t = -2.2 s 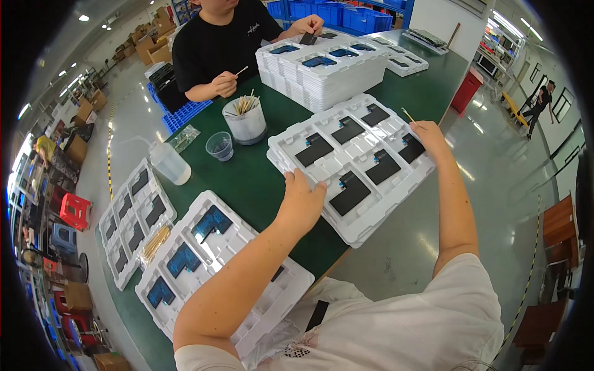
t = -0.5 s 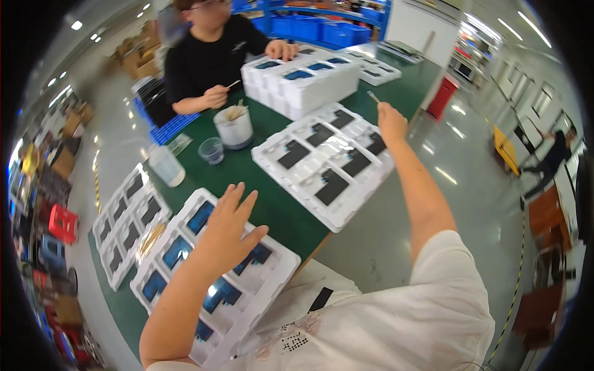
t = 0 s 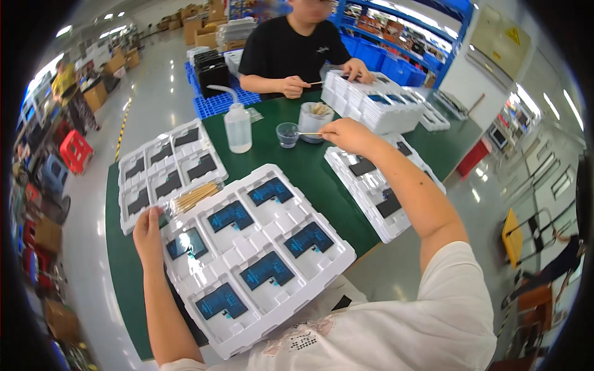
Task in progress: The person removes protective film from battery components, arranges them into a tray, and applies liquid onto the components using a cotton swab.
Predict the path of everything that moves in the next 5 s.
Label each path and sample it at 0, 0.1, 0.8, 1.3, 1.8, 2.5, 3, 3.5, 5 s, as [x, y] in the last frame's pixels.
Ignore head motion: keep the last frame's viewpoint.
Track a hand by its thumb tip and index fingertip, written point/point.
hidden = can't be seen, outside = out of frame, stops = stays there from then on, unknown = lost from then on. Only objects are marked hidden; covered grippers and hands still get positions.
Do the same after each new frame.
wooden cotton swab: [311, 134] [304, 127] [300, 130] [304, 133] [307, 129] [308, 128] [308, 130] [305, 129] [318, 117]
left hand: [156, 210]/[160, 209] [163, 209]/[167, 208] [170, 208]/[173, 209] [171, 207]/[173, 208] [171, 208]/[174, 208] [171, 208]/[173, 208] [171, 208]/[173, 208] [170, 208]/[172, 208] [178, 199]/[181, 201]
right hand: [326, 136]/[325, 137] [316, 131]/[315, 130] [310, 119]/[309, 119] [314, 122]/[317, 119] [316, 118]/[317, 118] [311, 117]/[321, 117] [314, 123]/[319, 118] [313, 123]/[317, 121] [325, 106]/[331, 106]

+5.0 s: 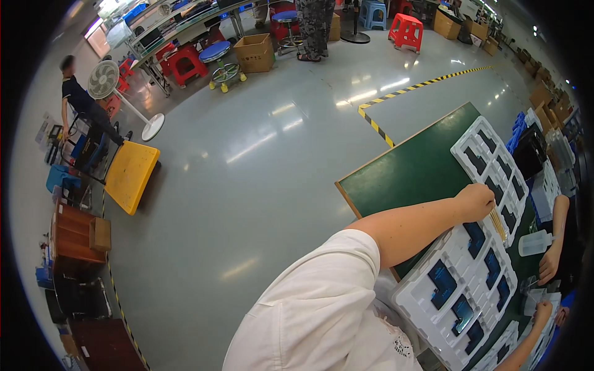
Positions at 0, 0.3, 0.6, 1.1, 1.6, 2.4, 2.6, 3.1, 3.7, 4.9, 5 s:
wooden cotton swab: [532, 299] [530, 308] [527, 297] [529, 302] [528, 300] [528, 307] [528, 297] [527, 312] [532, 307] [526, 300] [526, 300]
right hand: [539, 302]/[539, 307] [535, 312]/[536, 314] [529, 311]/[528, 312] [526, 316]/[524, 316] [531, 312]/[530, 314] [534, 313]/[535, 313] [534, 309]/[534, 312] [524, 323]/[524, 326] [525, 318]/[524, 318] [527, 315]/[525, 316] [521, 314]/[518, 316]

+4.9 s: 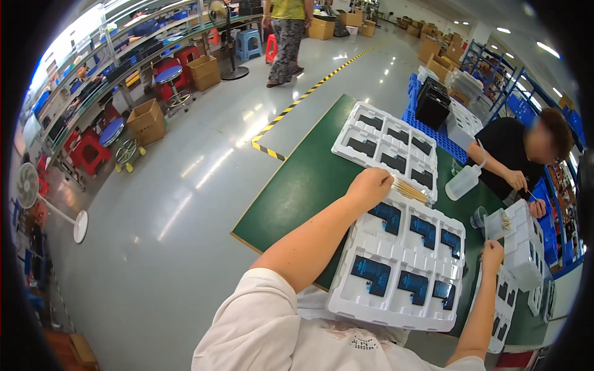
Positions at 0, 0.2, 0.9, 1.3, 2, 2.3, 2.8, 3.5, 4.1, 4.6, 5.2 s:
wooden cotton swab: [484, 229] [485, 229] [477, 224] [488, 230] [504, 225] [473, 208] [445, 210] [419, 221] [416, 223] [410, 231] [416, 224]
L-shaped black battery with blue print: [387, 215] [387, 215] [387, 215] [387, 215] [387, 215] [386, 215] [387, 201] [389, 206] stops
left hand: [391, 180]/[387, 181] [391, 180]/[387, 181] [380, 178]/[376, 177] [385, 180]/[381, 180] [389, 171]/[387, 166] [365, 219]/[378, 208] [377, 188]/[378, 188] [378, 181]/[381, 179] stops
right hand: [494, 240]/[492, 242] [487, 242]/[485, 245] [486, 238]/[485, 239] [492, 240]/[490, 242] [495, 241]/[491, 240] [470, 228]/[464, 225] [454, 227]/[447, 223] [440, 237]/[436, 233] stops

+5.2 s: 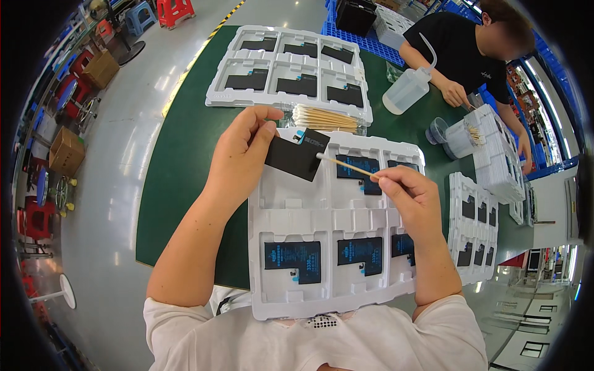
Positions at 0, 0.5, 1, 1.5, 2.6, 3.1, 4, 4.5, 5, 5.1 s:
wooden cotton swab: [347, 166] [342, 175] [364, 155] [353, 163] [352, 163] [366, 151] [437, 128] [432, 126] [429, 120] [432, 121]
L-shaped black battery with blue print: [296, 156] [297, 156] [295, 154] hidden [295, 154] [286, 158] [294, 185] stops
right hand: [382, 183]/[375, 179] [381, 187]/[374, 183] [396, 180]/[387, 177] [389, 185]/[383, 180] [388, 185]/[383, 179] [400, 179]/[394, 170] [451, 173]/[443, 158] [453, 171]/[444, 158] [446, 163]/[440, 152] [447, 163]/[441, 153]

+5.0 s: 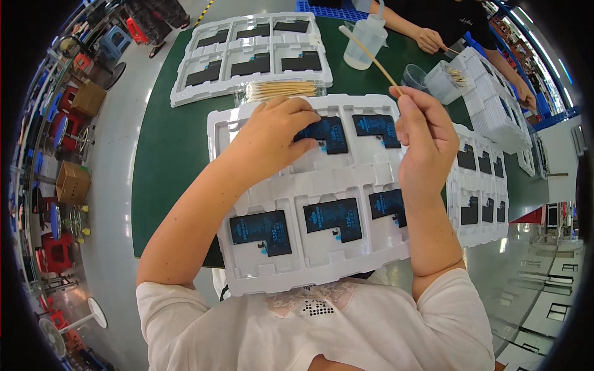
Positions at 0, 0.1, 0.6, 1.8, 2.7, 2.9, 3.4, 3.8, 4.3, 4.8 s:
wooden cotton swab: [372, 58] [376, 58] [384, 61] [296, 144] [342, 87] [333, 87] [357, 64] [359, 65] [332, 105] [318, 118]
L-shaped black battery with blue print: [268, 161] [268, 161] [262, 155] [252, 140] [250, 142] [256, 150] [254, 152] [252, 154] stops
L-shaped black battery with blue print: [324, 132] [324, 132] [324, 132] [324, 132] [324, 132] [324, 132] [324, 132] [323, 119] [267, 117] [273, 129]
left hand: [309, 138]/[314, 119] [309, 134]/[313, 114] [236, 166]/[237, 145] [226, 120]/[230, 128] [232, 135]/[228, 135] [240, 147]/[228, 144] [303, 141]/[303, 129] [310, 132]/[311, 121] [242, 96]/[250, 114] [247, 104]/[253, 124]
right hand: [406, 101]/[398, 91] [407, 100]/[398, 91] [410, 98]/[400, 89] [339, 151]/[331, 145] [376, 117]/[366, 111] [373, 114]/[362, 108] [388, 99]/[378, 90] [389, 105]/[374, 101] [371, 115]/[356, 115] [359, 125]/[352, 123]

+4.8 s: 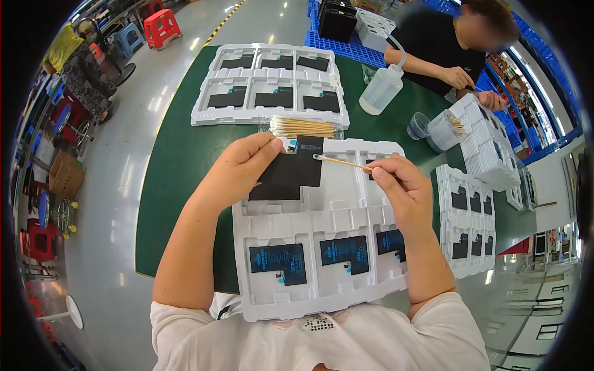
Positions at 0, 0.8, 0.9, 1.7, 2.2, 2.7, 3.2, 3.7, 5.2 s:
wooden cotton swab: [342, 162] [343, 165] [342, 164] [343, 170] [339, 178] [345, 168] [339, 179] [359, 158] [351, 165]
right hand: [377, 173]/[370, 169] [376, 173]/[370, 172] [378, 172]/[371, 171] [378, 174]/[371, 175] [375, 178]/[367, 179] [378, 173]/[371, 173] [375, 176]/[367, 178] [392, 170]/[379, 168] [389, 174]/[378, 173]

